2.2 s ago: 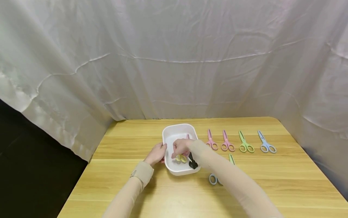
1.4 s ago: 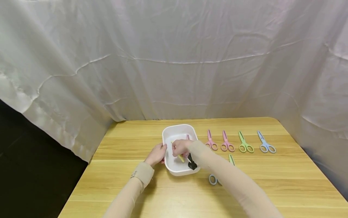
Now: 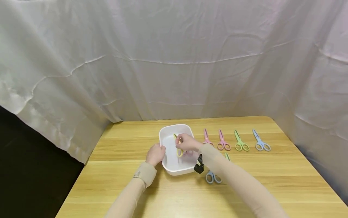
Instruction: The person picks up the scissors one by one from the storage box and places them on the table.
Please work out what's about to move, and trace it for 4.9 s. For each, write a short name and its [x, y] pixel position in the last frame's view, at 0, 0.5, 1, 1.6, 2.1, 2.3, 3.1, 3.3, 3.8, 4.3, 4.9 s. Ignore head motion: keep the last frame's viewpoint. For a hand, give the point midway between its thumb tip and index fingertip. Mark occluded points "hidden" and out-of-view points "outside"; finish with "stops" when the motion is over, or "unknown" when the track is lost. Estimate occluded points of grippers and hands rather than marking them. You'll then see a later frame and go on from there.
yellow scissors: [179, 145] [181, 143] [183, 142] [186, 140] [198, 139] [206, 140] [225, 147] [230, 150] [240, 156] [247, 162] [250, 167]
right hand: [178, 146] [181, 142] [182, 139] [185, 137] [197, 138] [204, 138] [223, 145] [228, 148] [237, 153] [244, 159] [248, 163]

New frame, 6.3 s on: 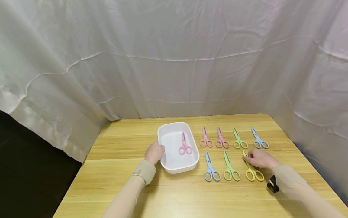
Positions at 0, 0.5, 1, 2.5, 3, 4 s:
right hand: [248, 160] [248, 159] [247, 159] [242, 150] [228, 144] [194, 139]

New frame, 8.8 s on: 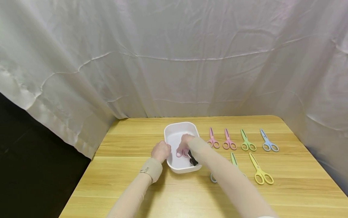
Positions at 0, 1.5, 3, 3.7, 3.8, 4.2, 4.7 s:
pink scissors: [183, 150] [182, 151] [183, 147] [184, 144] stops
right hand: [181, 153] [181, 152] [181, 146] [183, 146] stops

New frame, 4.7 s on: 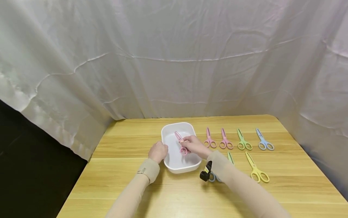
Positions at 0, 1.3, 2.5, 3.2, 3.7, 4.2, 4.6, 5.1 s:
pink scissors: [182, 142] [198, 142] [220, 145] [234, 146] [246, 146] [260, 146] [266, 150] [273, 156]
right hand: [181, 144] [196, 143] [218, 147] [231, 146] [243, 146] [257, 146] [263, 149] [269, 157]

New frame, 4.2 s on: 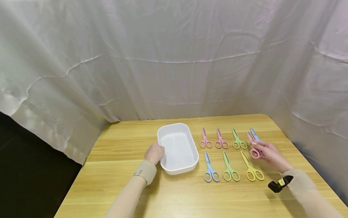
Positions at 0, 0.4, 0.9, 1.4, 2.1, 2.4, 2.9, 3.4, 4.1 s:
pink scissors: [254, 145] [260, 149] [267, 155] [269, 161] [271, 166] stops
right hand: [252, 145] [258, 148] [263, 155] [265, 161] [270, 165] [272, 164] [269, 163] stops

